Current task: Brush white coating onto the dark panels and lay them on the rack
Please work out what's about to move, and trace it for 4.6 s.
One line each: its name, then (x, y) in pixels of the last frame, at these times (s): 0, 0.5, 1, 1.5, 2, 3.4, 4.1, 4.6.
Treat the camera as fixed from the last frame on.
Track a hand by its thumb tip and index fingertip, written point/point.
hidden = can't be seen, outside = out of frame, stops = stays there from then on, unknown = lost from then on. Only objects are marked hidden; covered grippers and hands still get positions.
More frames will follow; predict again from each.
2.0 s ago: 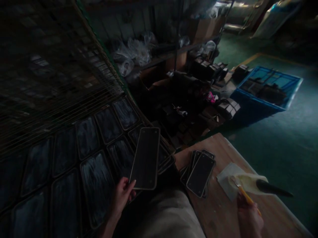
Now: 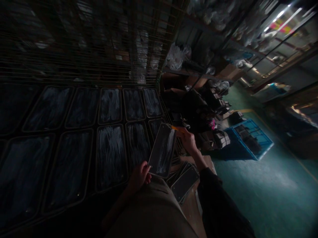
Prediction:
orange-handled brush: (176, 129) (170, 135) (161, 170) (181, 135) (176, 131) (170, 138) (172, 138) (192, 145)
dark rounded panel: (162, 150) (163, 150) (163, 149) (162, 150) (162, 150) (162, 150) (164, 152) (144, 148)
left hand: (151, 165)/(150, 168) (151, 166)/(150, 167) (149, 165)/(149, 169) (150, 166)/(150, 167) (150, 166)/(150, 167) (150, 167)/(149, 169) (151, 170)/(150, 165) (133, 174)/(131, 167)
right hand: (179, 132)/(176, 129) (175, 139)/(171, 136) (169, 174)/(164, 169) (182, 138)/(179, 135) (180, 136)/(177, 133) (173, 144)/(169, 139) (177, 143)/(174, 138) (199, 153)/(196, 146)

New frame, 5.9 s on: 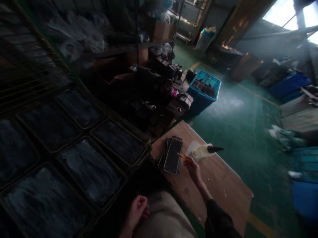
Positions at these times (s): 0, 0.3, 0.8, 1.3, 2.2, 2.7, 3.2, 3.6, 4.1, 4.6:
orange-handled brush: (185, 157) (184, 147) (182, 150) (178, 164) (173, 163) (183, 145) (181, 166) (180, 164) (180, 165) (182, 145)
left hand: (149, 197)/(147, 202) (166, 171)/(162, 172) (166, 165)/(164, 167) (168, 165)/(165, 167) (167, 165)/(165, 166) (167, 164)/(165, 165) (167, 164)/(165, 165) (168, 164)/(166, 165) (169, 165)/(167, 166) (172, 165)/(169, 165)
right hand: (188, 161)/(185, 157) (186, 151)/(184, 148) (184, 155)/(182, 152) (182, 164)/(179, 163) (177, 169)/(174, 166) (186, 149)/(184, 147) (185, 169)/(182, 167) (183, 169)/(180, 166) (184, 167)/(181, 166) (186, 149)/(184, 147)

